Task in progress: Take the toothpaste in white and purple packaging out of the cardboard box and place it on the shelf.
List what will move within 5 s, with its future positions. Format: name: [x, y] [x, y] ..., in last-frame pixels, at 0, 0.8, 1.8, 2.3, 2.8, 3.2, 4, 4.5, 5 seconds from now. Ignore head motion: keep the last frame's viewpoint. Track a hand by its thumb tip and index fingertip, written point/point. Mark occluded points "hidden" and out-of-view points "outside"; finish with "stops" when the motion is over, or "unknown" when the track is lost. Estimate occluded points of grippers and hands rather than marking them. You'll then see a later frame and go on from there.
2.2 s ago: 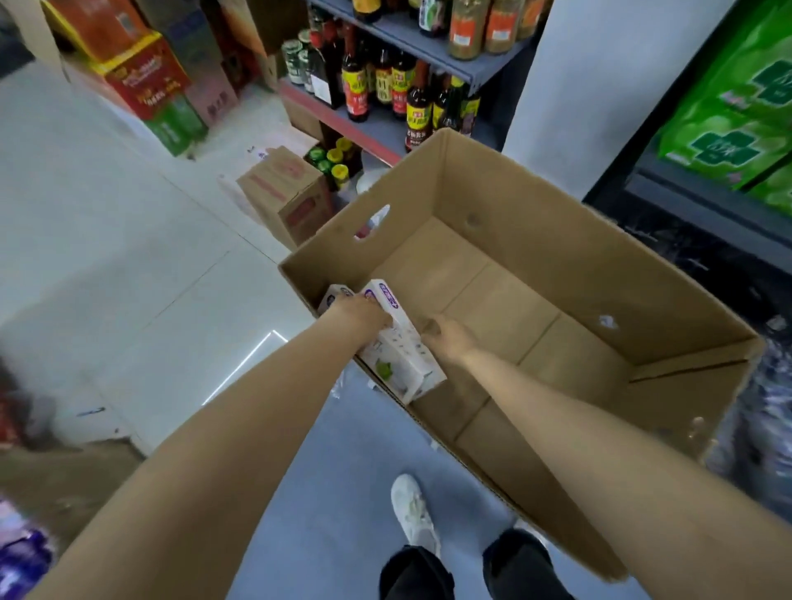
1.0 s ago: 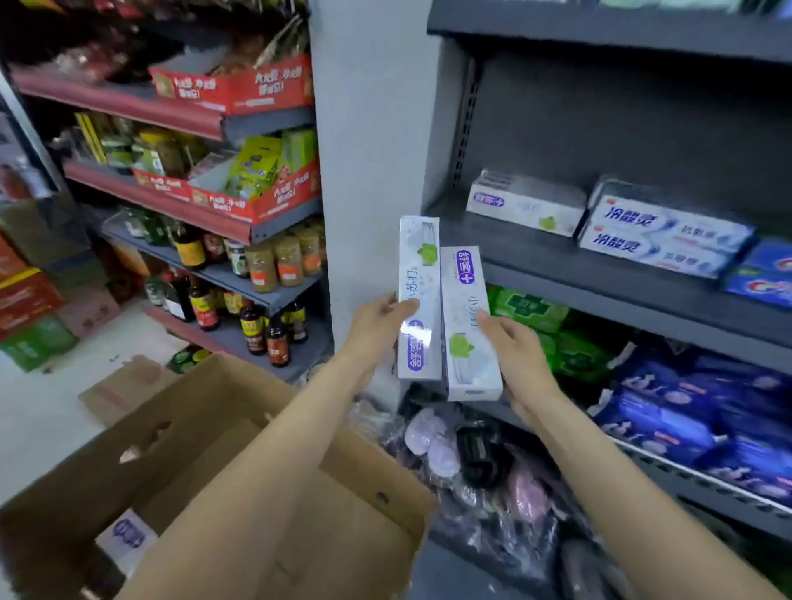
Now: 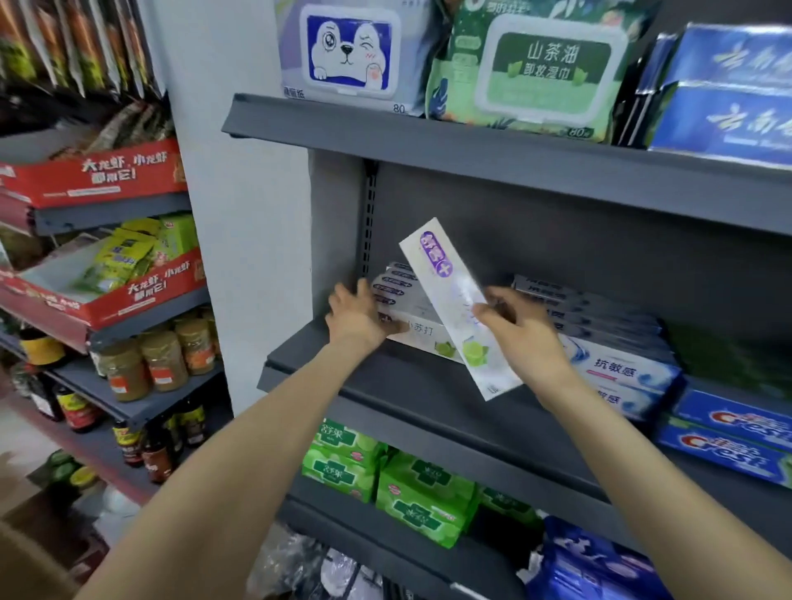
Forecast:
white and purple toothpaste box: [460, 309] [400, 338] [408, 337] stops
white and purple toothpaste box: outside outside outside outside outside outside [392, 366] [405, 359] [407, 357]
left hand: [404, 323]/[365, 288] [360, 304]/[357, 292] outside unknown
right hand: [474, 303]/[469, 294] [419, 337]/[416, 312] outside outside outside outside [453, 395]/[445, 354] [454, 378]/[452, 338] [435, 376]/[463, 350]

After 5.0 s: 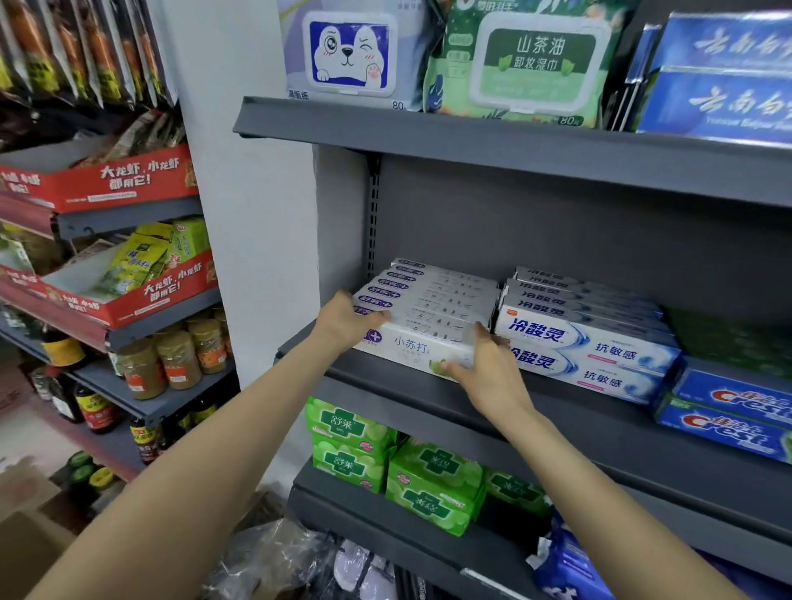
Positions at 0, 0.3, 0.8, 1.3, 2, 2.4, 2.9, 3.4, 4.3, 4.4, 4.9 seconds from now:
white and purple toothpaste box: [412, 345] [411, 345] [398, 329] stops
left hand: [389, 311]/[361, 305] [388, 310]/[362, 306] [387, 280]/[376, 284] [412, 272]/[399, 277] [405, 273]/[398, 275] [372, 266]/[372, 270] [377, 298]/[386, 288] [369, 298]/[385, 290] [408, 290]/[394, 291] [406, 283]/[398, 279] [512, 266]/[509, 276]
right hand: [439, 363]/[466, 338] [440, 362]/[467, 335] [409, 332]/[446, 280] [427, 281]/[464, 272] [425, 281]/[456, 273] [424, 304]/[441, 289] [430, 307]/[447, 295] [425, 306]/[443, 295] [432, 306]/[451, 306] [432, 304]/[448, 301] [532, 311]/[551, 272]

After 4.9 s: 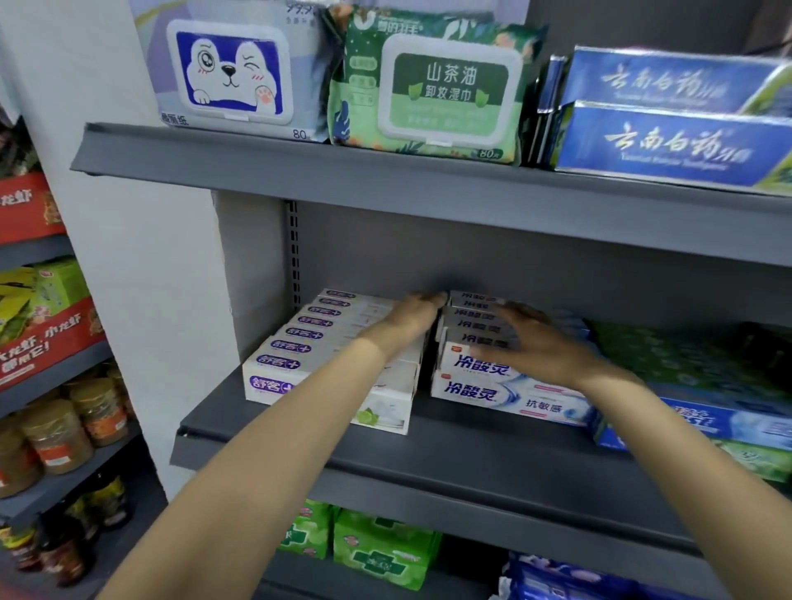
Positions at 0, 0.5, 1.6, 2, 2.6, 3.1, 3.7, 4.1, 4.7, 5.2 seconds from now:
left hand: [446, 297]/[443, 305] [462, 294]/[457, 308] [481, 384]/[492, 303] [475, 384]/[488, 304] [467, 384]/[482, 307] [474, 385]/[481, 306] [480, 382]/[480, 305] [478, 382]/[480, 306] [473, 374]/[466, 307] [468, 369]/[450, 316]
right hand: [470, 346]/[485, 300] [482, 376]/[502, 308] [556, 309]/[572, 309] [527, 320]/[547, 311] [527, 320]/[538, 311] [521, 316]/[539, 308] [524, 315]/[544, 305] [524, 317]/[539, 313] [520, 335]/[531, 326] [524, 391]/[527, 321]

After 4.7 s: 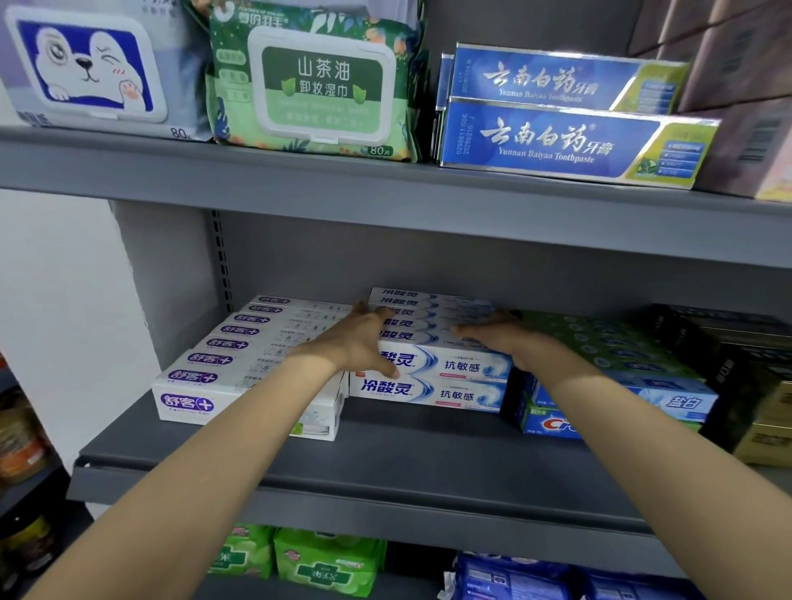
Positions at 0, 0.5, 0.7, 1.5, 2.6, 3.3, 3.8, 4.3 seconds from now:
stack of white and blue toothpaste boxes: [432, 350] [428, 351] [428, 352] [429, 349] [416, 347] stops
stack of blue and green Crest toothpaste boxes: [613, 374] [613, 374] [613, 374] hidden [600, 388] [592, 385] [577, 382] [572, 380]
left hand: [402, 373]/[396, 306] [397, 368]/[380, 316] [394, 366]/[400, 307] [353, 262]/[380, 303] [594, 394]/[574, 331] [570, 422]/[577, 340] [555, 416]/[557, 338] [592, 417]/[584, 329]
right hand: [446, 331]/[461, 321] [451, 387]/[453, 317] [452, 381]/[453, 318] [414, 319]/[424, 336] [651, 362]/[627, 335] [609, 353]/[612, 331] [589, 349]/[595, 330] [585, 331]/[592, 315]

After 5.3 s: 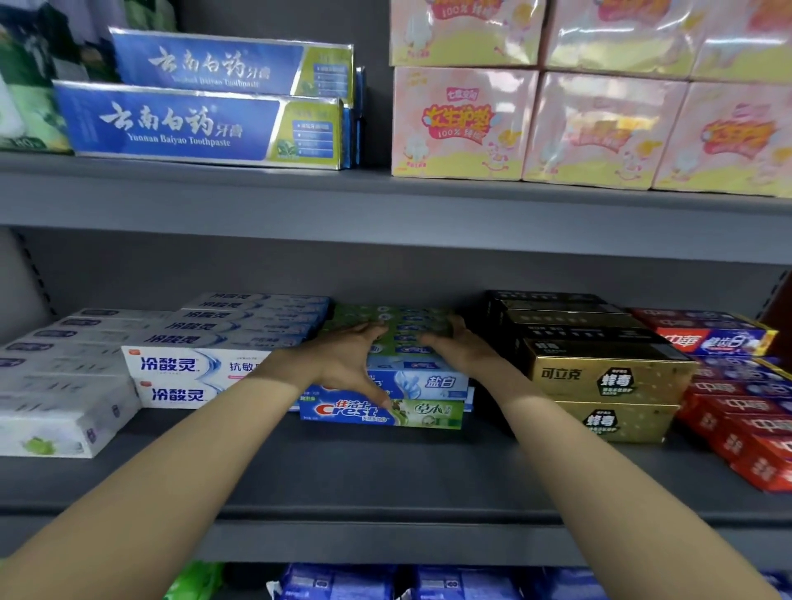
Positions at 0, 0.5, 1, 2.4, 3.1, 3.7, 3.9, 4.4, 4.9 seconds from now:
left hand: [392, 406]/[390, 319] [396, 404]/[390, 319] [395, 402]/[390, 318] [396, 396]/[391, 333] [377, 340]/[369, 320] [347, 321]/[344, 307] [339, 329]/[327, 301] [315, 317]/[320, 317] [334, 341]/[337, 329]
right hand: [417, 333]/[444, 314] [404, 332]/[441, 311] [400, 333]/[436, 312] [419, 350]/[452, 352] [401, 337]/[429, 317] [395, 319]/[426, 299] [382, 318]/[410, 308] [375, 327]/[399, 311] [379, 334]/[389, 322]

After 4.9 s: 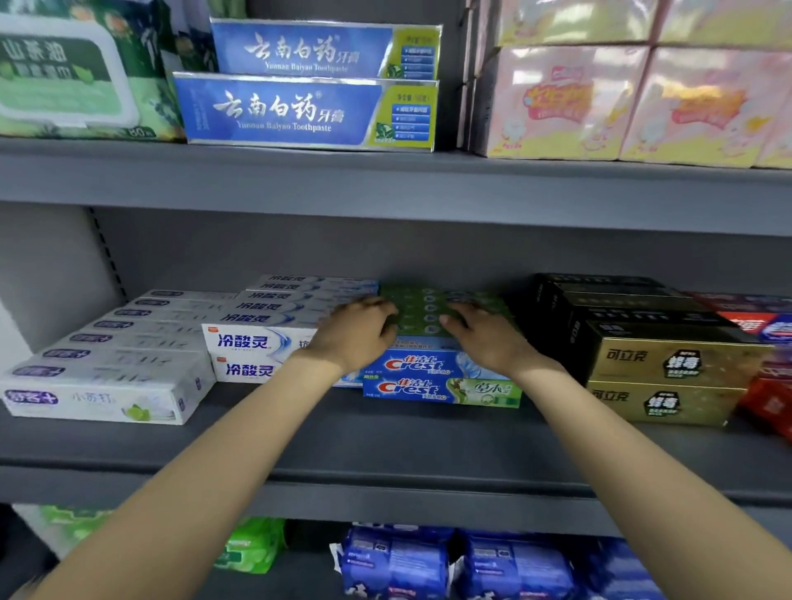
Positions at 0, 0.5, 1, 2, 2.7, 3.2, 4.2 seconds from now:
stack of black and gold toothpaste boxes: [646, 350] [646, 350] [646, 355] [585, 349] [558, 347] [548, 347] [556, 347]
left hand: [397, 321]/[396, 310] [509, 314]/[509, 314] [710, 394]/[703, 295] [662, 387]/[648, 307] [700, 334]/[657, 286] [680, 329]/[644, 285] [662, 302]/[635, 285]
right hand: [440, 315]/[445, 304] [559, 305]/[545, 293] [729, 370]/[748, 305] [680, 388]/[659, 299] [695, 360]/[656, 295] [677, 359]/[640, 292] [675, 371]/[643, 354]

